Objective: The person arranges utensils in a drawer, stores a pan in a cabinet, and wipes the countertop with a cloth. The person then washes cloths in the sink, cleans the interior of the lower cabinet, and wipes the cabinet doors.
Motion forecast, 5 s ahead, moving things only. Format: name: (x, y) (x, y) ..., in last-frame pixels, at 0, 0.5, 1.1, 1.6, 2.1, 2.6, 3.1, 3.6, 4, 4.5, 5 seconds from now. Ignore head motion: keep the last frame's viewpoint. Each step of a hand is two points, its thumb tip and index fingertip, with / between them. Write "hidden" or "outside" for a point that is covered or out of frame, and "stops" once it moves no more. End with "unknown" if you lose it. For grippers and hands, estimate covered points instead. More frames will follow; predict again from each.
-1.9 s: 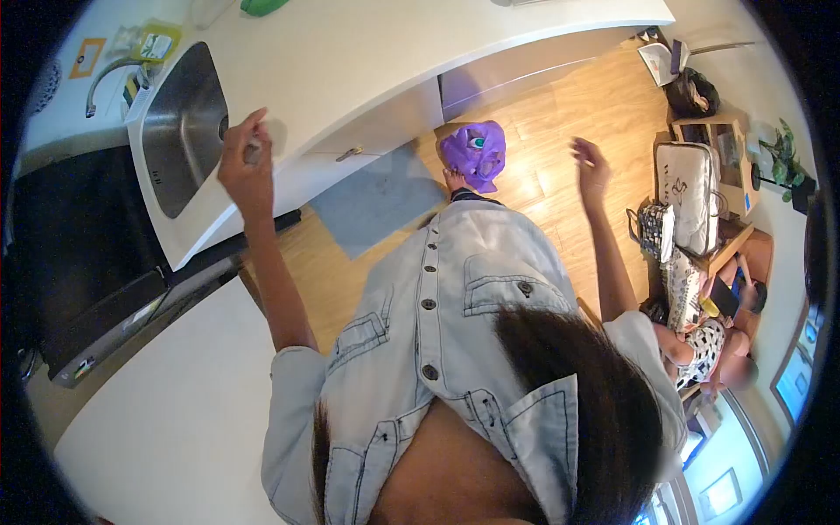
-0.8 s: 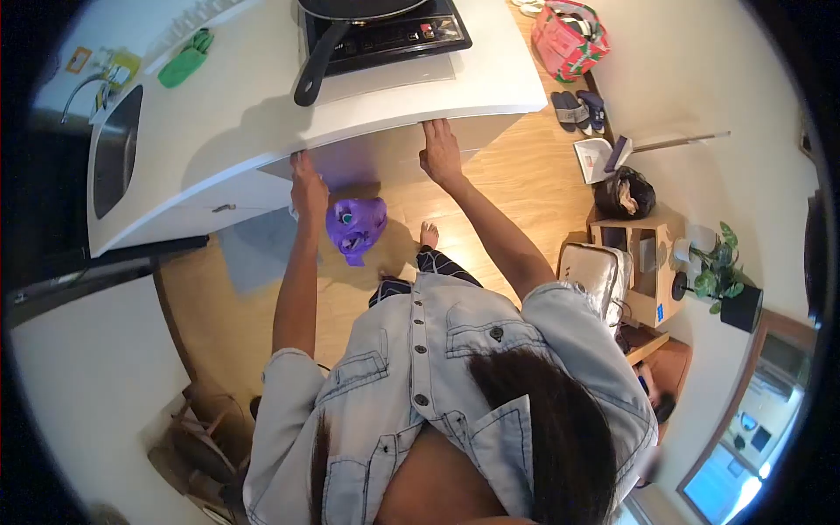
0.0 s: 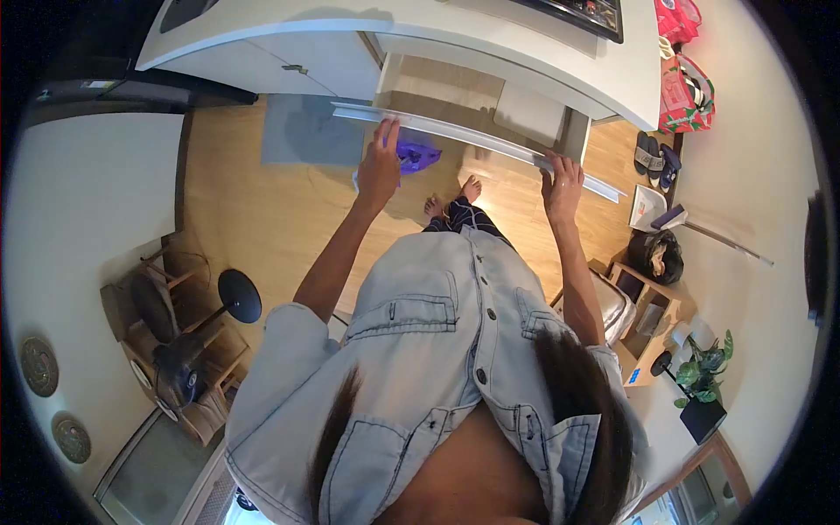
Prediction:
large outer drawer: (475, 121) (468, 123) (465, 120) (437, 168) stops
shallow white utensil drawer: hidden hidden (477, 76) (488, 99) (483, 111) (486, 113) stops
gray cloth: (356, 181) hidden hidden (364, 115) (364, 130) (364, 136) (518, 158) (566, 181) (525, 103) (512, 164) hidden
small clear plastic cup: hidden hidden hidden (494, 127) (494, 127) (494, 127) (509, 124) (516, 122) (462, 95) (455, 88) (455, 88)
left hand: (392, 153)/(396, 122) (384, 180)/(385, 149) (384, 153)/(388, 136) (412, 90)/(412, 73) (420, 122)/(403, 120) (406, 134)/(405, 132) (535, 133)/(515, 138) (509, 154)/(532, 135) (457, 104)/(470, 76) (539, 80)/(531, 73) (549, 92)/(531, 73)
right hand: (546, 173)/(548, 153) (542, 188)/(538, 180) (534, 87)/(538, 81) (524, 137)/(519, 137) (533, 161)/(545, 173) (531, 176)/(541, 182) (545, 171)/(546, 163) (563, 192)/(565, 193) (518, 127)/(517, 112) (510, 151)/(509, 135) (514, 174)/(510, 159)

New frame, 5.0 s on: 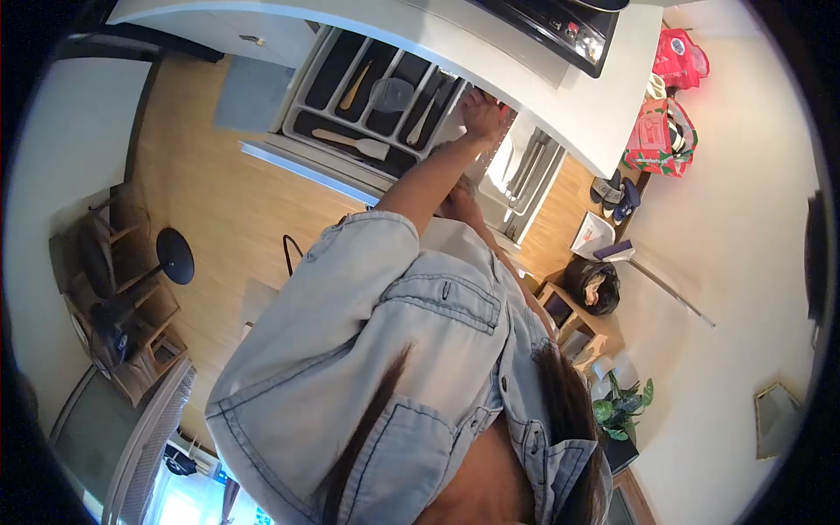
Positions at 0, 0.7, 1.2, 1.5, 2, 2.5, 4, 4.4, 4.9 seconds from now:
gray cloth: hidden hidden (439, 164) (441, 173) (441, 173) (441, 173) (451, 166) (491, 122) (506, 104)
gray and black cutlery tray: (374, 102) (374, 102) (374, 102) (374, 102) (374, 102) (374, 102) (363, 113) (352, 110) (359, 111)
red-handled tongs: (496, 105) (487, 95) (494, 133) (495, 135) (496, 197) (517, 158) (519, 145) (520, 157) (520, 157)
flat metal grater: (499, 147) (504, 123) (509, 147) (508, 147) (538, 197) (543, 179) hidden hidden hidden
left hand: (500, 113)/(484, 88) (488, 108)/(477, 93) (496, 176)/(482, 167) (495, 176)/(482, 161) (484, 240)/(477, 229) (513, 190)/(495, 172) (365, 124)/(369, 139) (366, 130)/(361, 137) (356, 130)/(354, 136)
right hand: (435, 196)/(434, 179) (439, 198)/(437, 183) (438, 193)/(439, 176) (469, 224)/(471, 204) (536, 210)/(531, 212) (535, 189)/(531, 191) (478, 155)/(490, 147) (486, 102)/(502, 92) (493, 107)/(508, 96)

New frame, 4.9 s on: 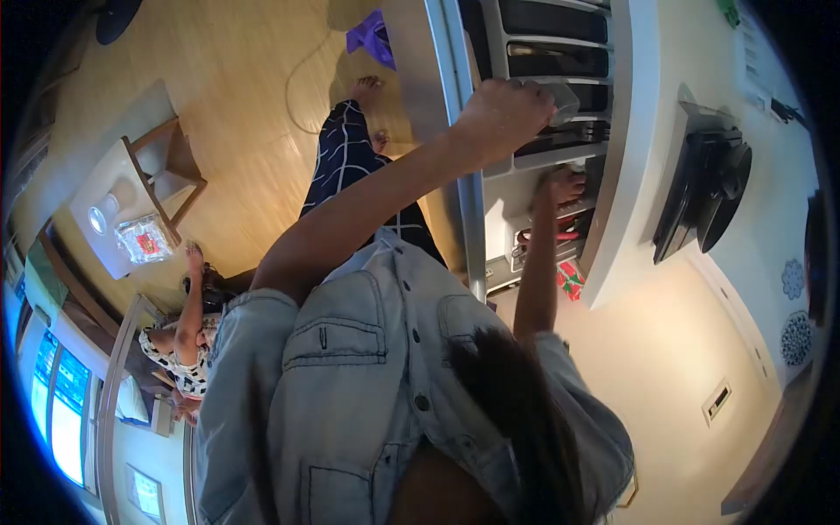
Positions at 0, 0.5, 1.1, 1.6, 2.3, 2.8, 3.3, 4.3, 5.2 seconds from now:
gray cloth: (564, 175) (552, 178) (532, 183) (502, 189) (440, 22) (455, 21) (474, 114) (563, 180) (478, 234)
left hand: (551, 113)/(533, 107) (552, 109)/(537, 106) (532, 124)/(532, 119) (538, 107)/(538, 106) (561, 117)/(553, 116) (560, 123)/(554, 121) (555, 116)/(551, 115) (509, 125)/(506, 120) (536, 222)/(539, 220)
right hand: (555, 166)/(571, 172) (591, 161)/(601, 166) (510, 179)/(534, 160) (488, 212)/(494, 200) (434, 46)/(436, 29) (446, 46)/(450, 30) (475, 137)/(476, 122) (567, 187)/(570, 183) (477, 241)/(478, 243)

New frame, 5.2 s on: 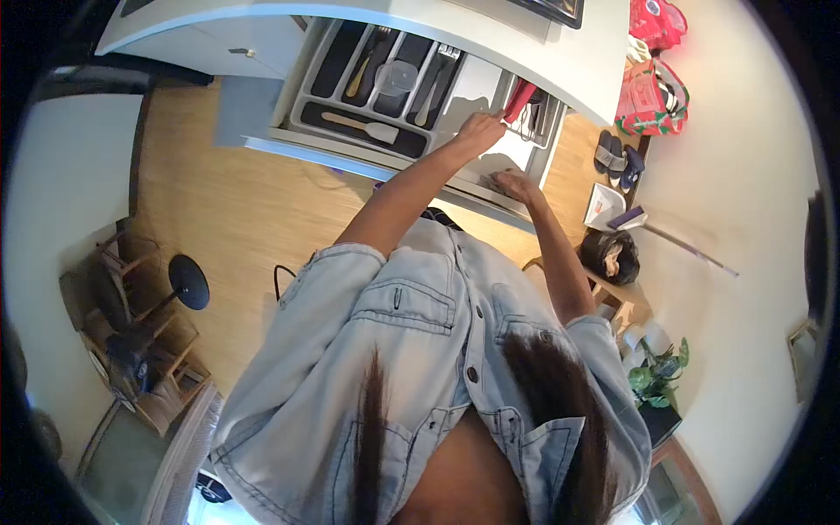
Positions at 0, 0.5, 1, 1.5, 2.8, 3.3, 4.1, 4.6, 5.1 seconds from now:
gray cloth: (496, 181) (535, 195) (520, 173) (525, 178) outside outside outside stops
narrow white utensil tray: (529, 112) (511, 137) (519, 133) stops
large gray knife with green collar: hidden hidden hidden hidden hidden hidden hidden outside (620, 166)
black-handled scissors: hidden hidden hidden hidden hidden hidden hidden outside (628, 157)
orange-handled peeler: hidden hidden hidden hidden hidden hidden hidden outside (539, 156)
left hand: (495, 132)/(498, 127) (471, 178)/(469, 176) (388, 155)/(380, 141) (401, 154)/(396, 144) outside outside unknown
right hand: (494, 187)/(501, 186) (534, 184)/(541, 187) (527, 156)/(532, 152) (531, 149)/(538, 147) unknown

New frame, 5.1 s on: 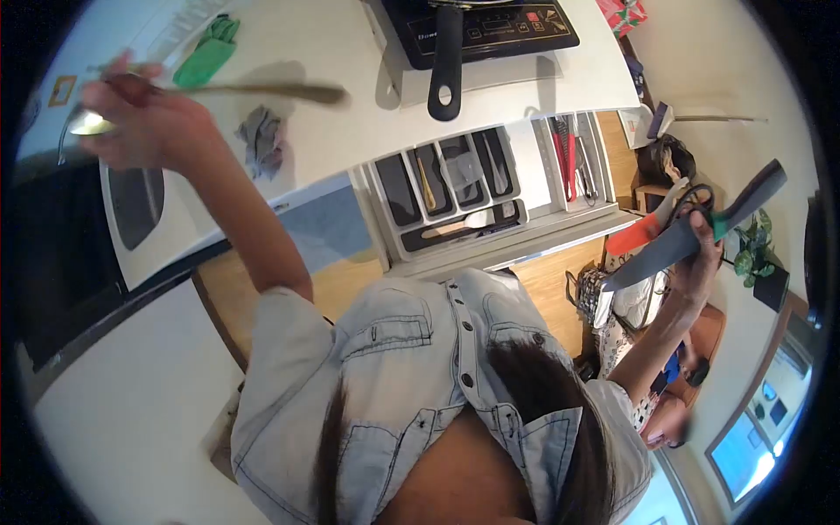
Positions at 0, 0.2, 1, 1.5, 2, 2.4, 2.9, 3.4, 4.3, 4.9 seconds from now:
large gray knife with green collar: (696, 232) (692, 235) (721, 250) (702, 255) (652, 254) (577, 278) (480, 313) (399, 326) (409, 324) (646, 299)
black-handled scissors: (693, 205) (680, 193) (699, 195) (658, 192) (590, 208) (537, 247) (476, 280) (412, 287) (413, 295) (473, 252)
orange-handled peeler: (639, 231) (638, 228) (668, 228) (629, 231) (578, 232) (532, 249) (447, 269) (404, 283) (410, 301) (462, 255)
gold spoon: (203, 97) (389, 220) (411, 164) (433, 178) stops
gold fork: hidden hidden hidden hidden hidden (561, 212) (486, 211) (426, 176) (442, 178) (442, 178)
left hand: (92, 99)/(108, 81) (342, 137)/(351, 132) (413, 146)/(409, 145) (556, 199)/(548, 178) (605, 208)/(583, 185) (552, 232)/(542, 218) (483, 259)/(465, 242) (423, 272)/(401, 251) (425, 284)/(389, 263) (491, 246)/(457, 212)
right hand: (696, 218)/(700, 197) (688, 214)/(691, 196) (704, 205)/(705, 185) (659, 196)/(653, 173) (598, 188)/(586, 173) (536, 216)/(523, 183) (468, 190)/(453, 190) (399, 139)/(397, 134) (413, 139)/(422, 131) (616, 193)/(614, 176)

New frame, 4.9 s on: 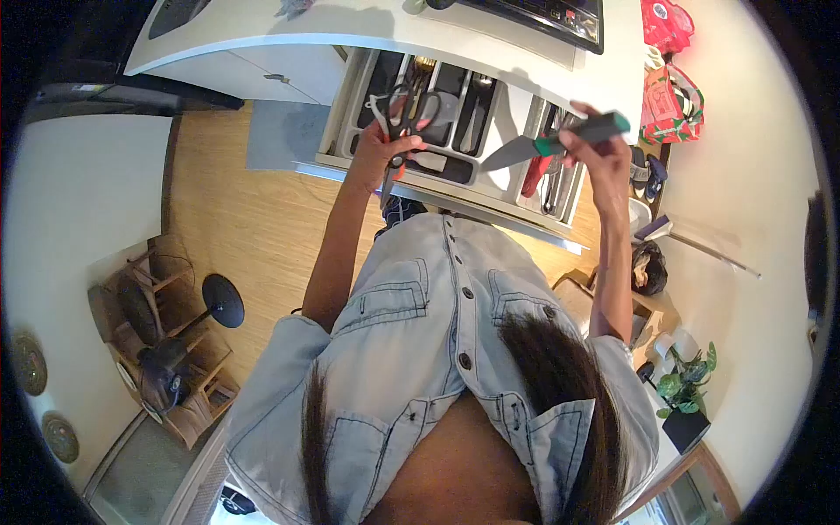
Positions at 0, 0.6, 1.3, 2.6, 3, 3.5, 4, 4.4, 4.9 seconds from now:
red-handled tongs: (538, 165) (538, 165) (538, 165) (560, 153) (561, 178) (558, 184) (534, 142) (505, 139) (503, 137)
large gray knife with green collar: (551, 144) (514, 142) (534, 139) stops
black-handled scissors: (400, 138) (417, 158) (492, 157) hidden hidden (510, 187) (510, 187) hidden hidden
orange-handled peeler: (390, 138) (405, 158) (468, 158) (490, 157) (495, 164) (484, 152) (496, 176) (474, 174) (540, 191)
left hand: (420, 141)/(409, 102) (433, 155)/(417, 120) (488, 154)/(496, 141) (495, 144)/(487, 131) (503, 173)/(510, 161) (495, 179)/(510, 170) (497, 190)/(505, 179) (481, 182)/(485, 169) (542, 198)/(557, 181)
right hand: (567, 136)/(572, 123) (515, 171)/(503, 160) (516, 135)/(516, 124) (556, 153)/(567, 152) (567, 188)/(560, 189) (568, 195)/(563, 186) (533, 155)/(548, 140) (495, 150)/(518, 132) (558, 160)/(547, 156)

